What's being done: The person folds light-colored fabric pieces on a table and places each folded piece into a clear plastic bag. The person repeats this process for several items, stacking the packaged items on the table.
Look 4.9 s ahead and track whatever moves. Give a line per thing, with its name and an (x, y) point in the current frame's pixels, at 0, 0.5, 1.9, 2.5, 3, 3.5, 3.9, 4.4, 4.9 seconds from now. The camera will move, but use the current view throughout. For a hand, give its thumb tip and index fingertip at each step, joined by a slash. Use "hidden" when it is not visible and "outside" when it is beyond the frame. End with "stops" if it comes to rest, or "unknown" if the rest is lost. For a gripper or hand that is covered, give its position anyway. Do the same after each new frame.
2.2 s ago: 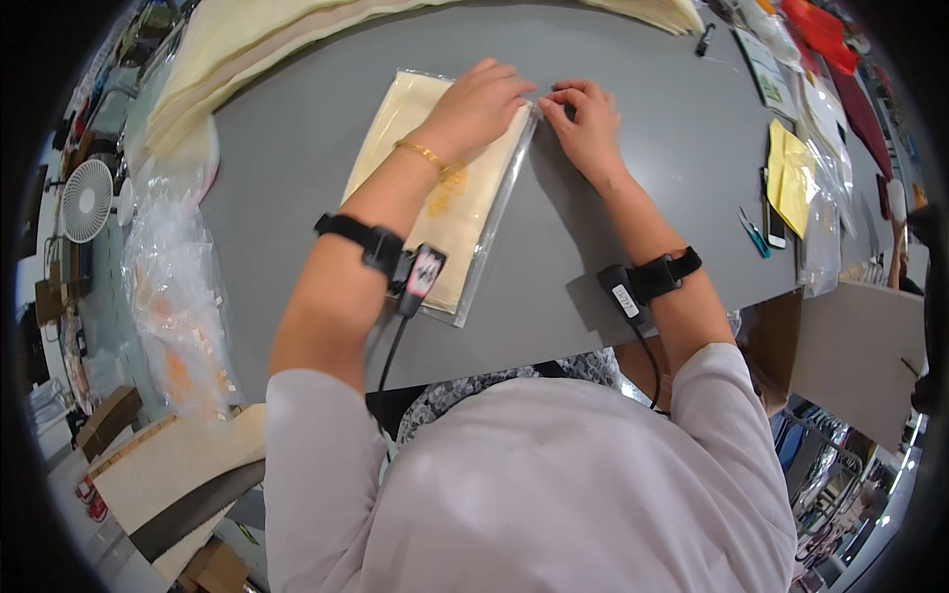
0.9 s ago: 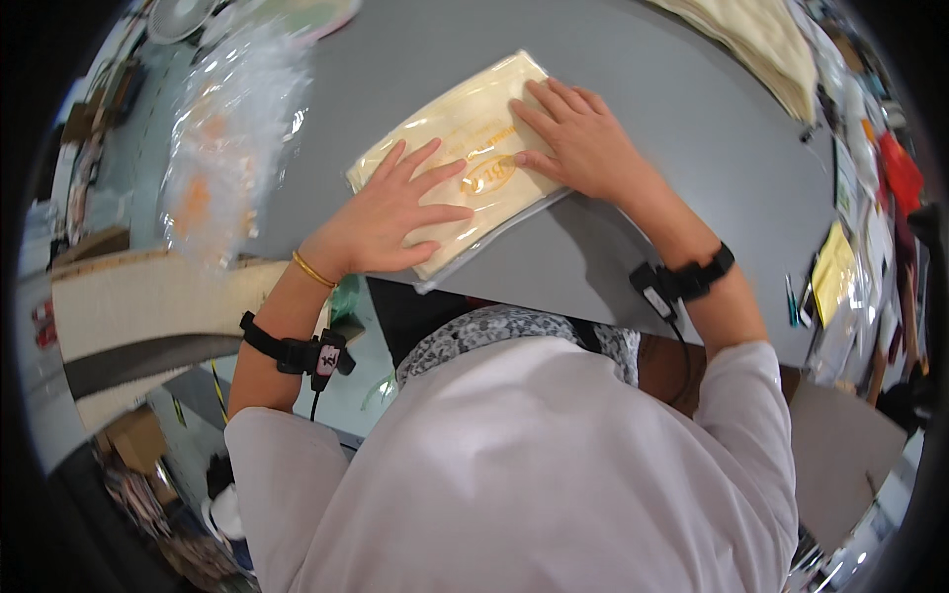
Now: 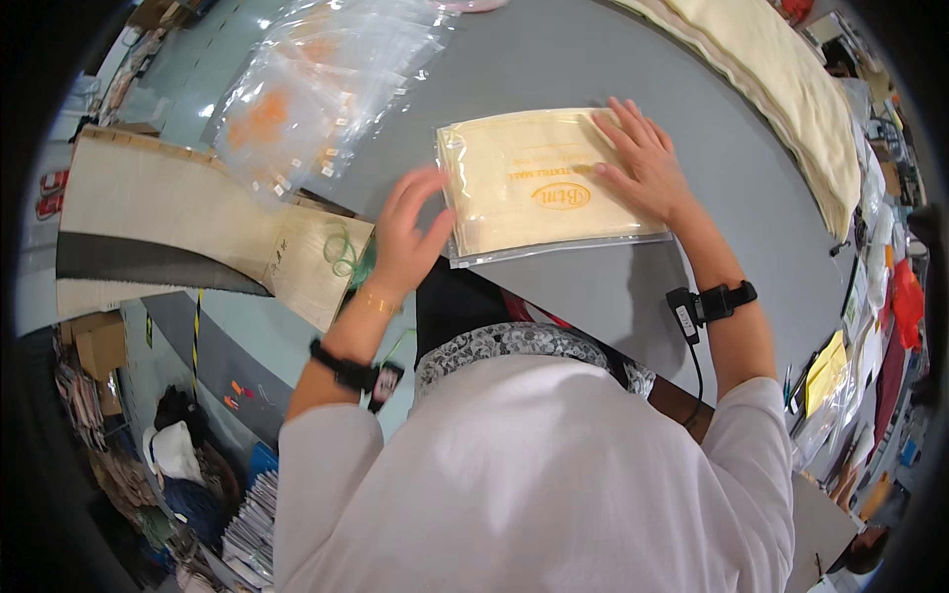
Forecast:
cream cloth packaged in clear bag: (549, 184) (359, 313) (306, 255) (317, 258) stops
cream cloth with red tag: (771, 74) (771, 74) (771, 74) (771, 74) (771, 74) (771, 74) (771, 74) (835, 92) (645, 175)
left hand: (468, 222)/(468, 188) (371, 335)/(394, 306) (326, 274)/(337, 264) (365, 290)/(379, 290) (420, 282)/(426, 288) (387, 137)/(400, 148) (662, 41)/(660, 58) (658, 2)/(658, 18) outside/(376, 1)
right hand: (587, 172)/(591, 119) (465, 251)/(445, 193) (493, 248)/(480, 190) (489, 249)/(468, 194) (480, 260)/(468, 210) (795, 212)/(798, 207) (821, 180)/(821, 177) (846, 236)/(848, 230) (628, 369)/(610, 349)

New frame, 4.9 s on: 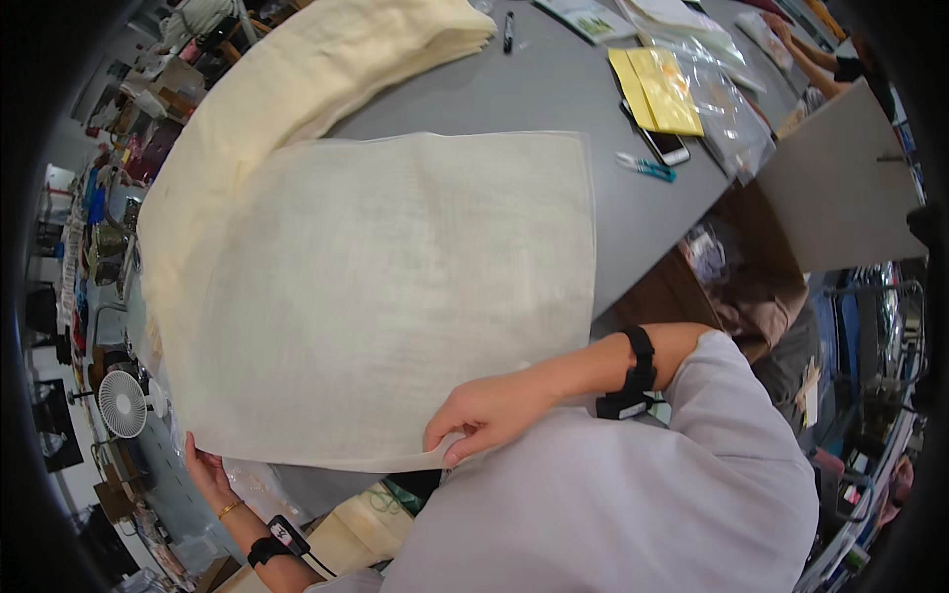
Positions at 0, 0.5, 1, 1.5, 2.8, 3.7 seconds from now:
cream cloth with red tag: (363, 289) (369, 307) (377, 277) (389, 238) (381, 211) (370, 279)
left hand: (188, 431)/(195, 422) (203, 415)/(212, 416) (223, 396)/(233, 394) (241, 376)/(250, 366) (172, 329)/(174, 327) (178, 444)/(174, 437)
right hand: (452, 453)/(441, 448) (584, 190)/(593, 177) (606, 84)/(613, 79) (558, 352)/(536, 315) (737, 89)/(733, 75) (542, 82)/(526, 69)

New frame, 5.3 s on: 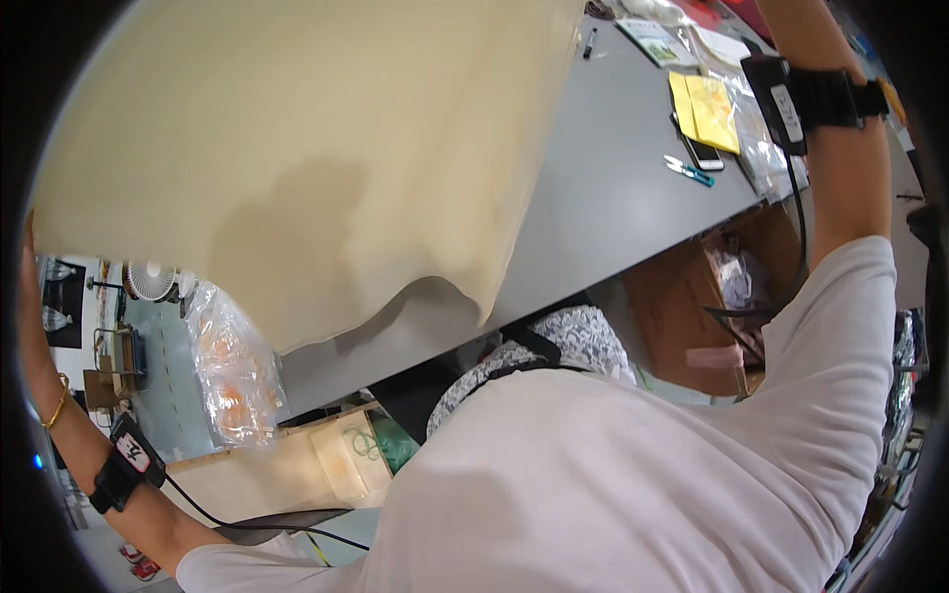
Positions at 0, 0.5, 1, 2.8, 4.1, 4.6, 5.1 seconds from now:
cream cloth with red tag: hidden (353, 133) (269, 62) (236, 98) (436, 231) (412, 182) (417, 189)

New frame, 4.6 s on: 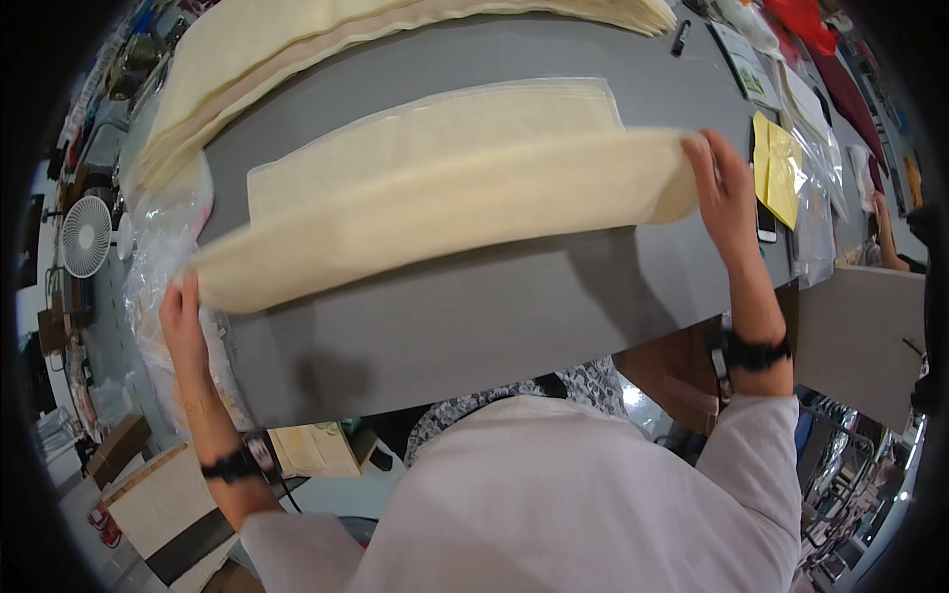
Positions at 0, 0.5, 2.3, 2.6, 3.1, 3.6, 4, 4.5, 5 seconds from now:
cream cloth with red tag: (442, 185) (430, 167) (407, 243) (407, 243) (407, 243) (407, 243) (407, 243) (440, 233) (451, 298)
clear zip bag with orange logo: hidden hidden (182, 385) (191, 365) (178, 372) (345, 457) (234, 351) (303, 212) (360, 244)
left hand: (190, 277)/(198, 279) (308, 228)/(294, 191) (180, 352)/(186, 347) (211, 346)/(213, 351) (224, 407)/(211, 402) (276, 439)/(265, 432) (174, 370)/(169, 348) (391, 245)/(362, 223) (413, 299)/(412, 269)
right hand: (680, 145)/(682, 149) (616, 152)/(637, 144) (431, 251)/(402, 206) (410, 267)/(376, 222) (259, 372)/(224, 372) (398, 307)/(397, 305) (450, 233)/(451, 184) (403, 263)/(403, 199) (452, 291)/(440, 271)

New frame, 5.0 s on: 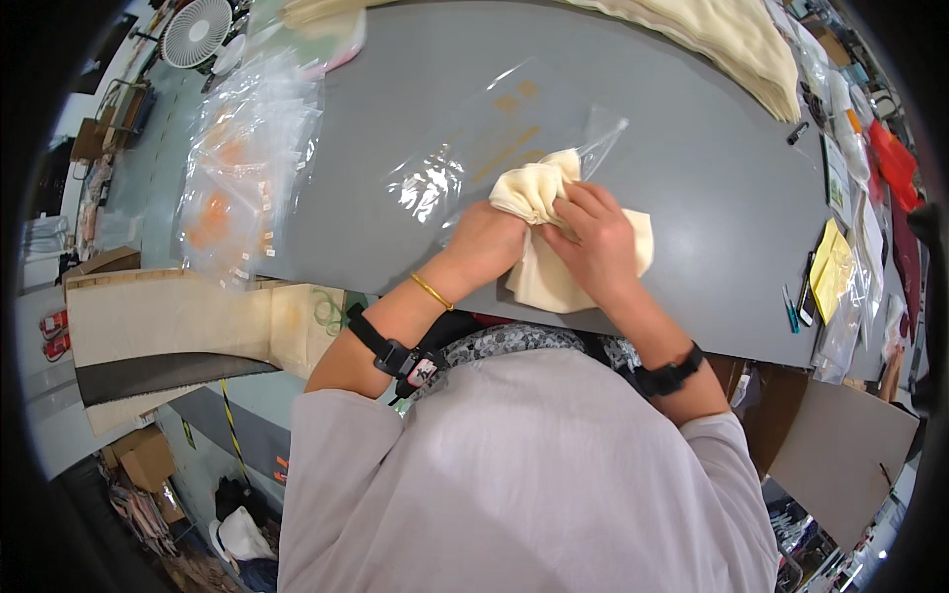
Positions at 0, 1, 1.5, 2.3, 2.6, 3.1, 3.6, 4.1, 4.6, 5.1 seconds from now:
cream cloth with red tag: (560, 230) (502, 122) (495, 102) (512, 84) (520, 78) (523, 132) (530, 136) (517, 126) (499, 126) (500, 124)
clear zip bag with orange logo: (504, 145) (499, 116) (495, 99) (508, 83) (518, 78) (524, 132) (530, 142) (518, 133) (503, 132) (501, 132)
left hand: (517, 219)/(528, 194) (555, 282)/(537, 208) (542, 256)/(520, 184) (521, 216)/(505, 151) (524, 208)/(521, 145) (549, 302)/(555, 242) (507, 185)/(511, 149) (508, 185)/(527, 125) (531, 149)/(544, 95) (489, 101)/(483, 67)
right hand: (557, 228)/(560, 204) (497, 176)/(491, 139) (508, 161)/(484, 138) (503, 131)/(487, 108) (485, 104)/(478, 76) (482, 187)/(468, 135) (505, 220)/(492, 154) (528, 183)/(544, 116) (525, 177)/(516, 103) (543, 170)/(531, 126)

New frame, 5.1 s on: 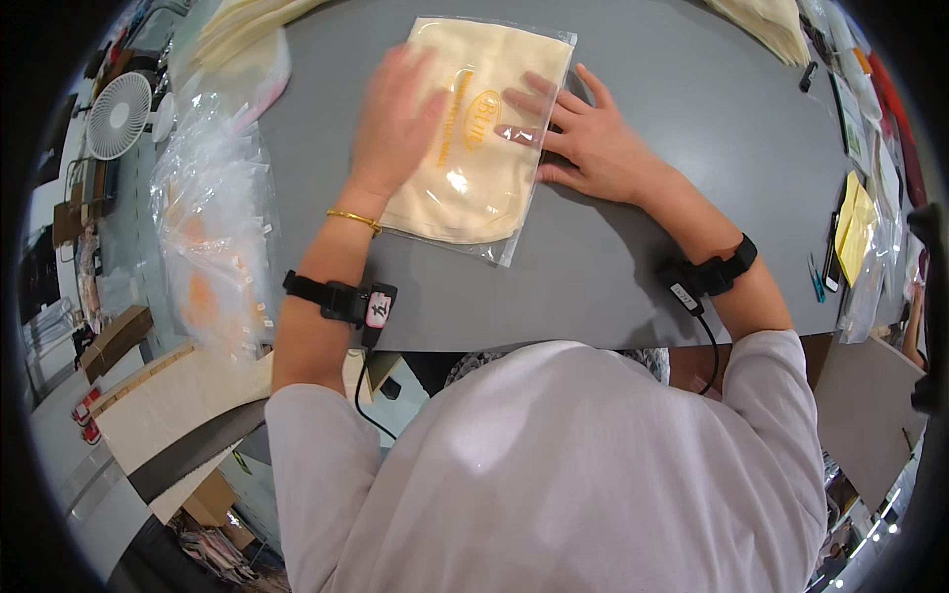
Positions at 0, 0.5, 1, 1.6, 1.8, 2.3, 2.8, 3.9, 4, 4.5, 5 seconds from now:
cream cloth with red tag: (467, 133) (557, 165) (584, 156) (588, 127) (602, 112) (619, 89) (626, 182) (617, 180) (630, 177) (632, 133) (616, 121)
clear zip bag with orange logo: (472, 136) (311, 128) (273, 145) stops
left hand: (449, 102)/(432, 61) (238, 112)/(232, 105) (536, 252)/(531, 199) (468, 123)/(466, 79) (407, 59)/(407, 33) (371, 32)/(366, 27) (371, 268)/(370, 238) (378, 183)/(372, 146) (379, 243)/(374, 185) (312, 98)/(317, 108) (485, 175)/(471, 97)
right hand: (530, 170)/(505, 121) (586, 241)/(578, 223) (697, 131)/(678, 123) (738, 91)/(737, 80) (734, 78)/(733, 74) (769, 73)/(771, 74) (782, 278)/(792, 270) (768, 230)/(779, 201) (761, 275)/(779, 232) (810, 157)/(807, 153) (768, 167)/(787, 180)

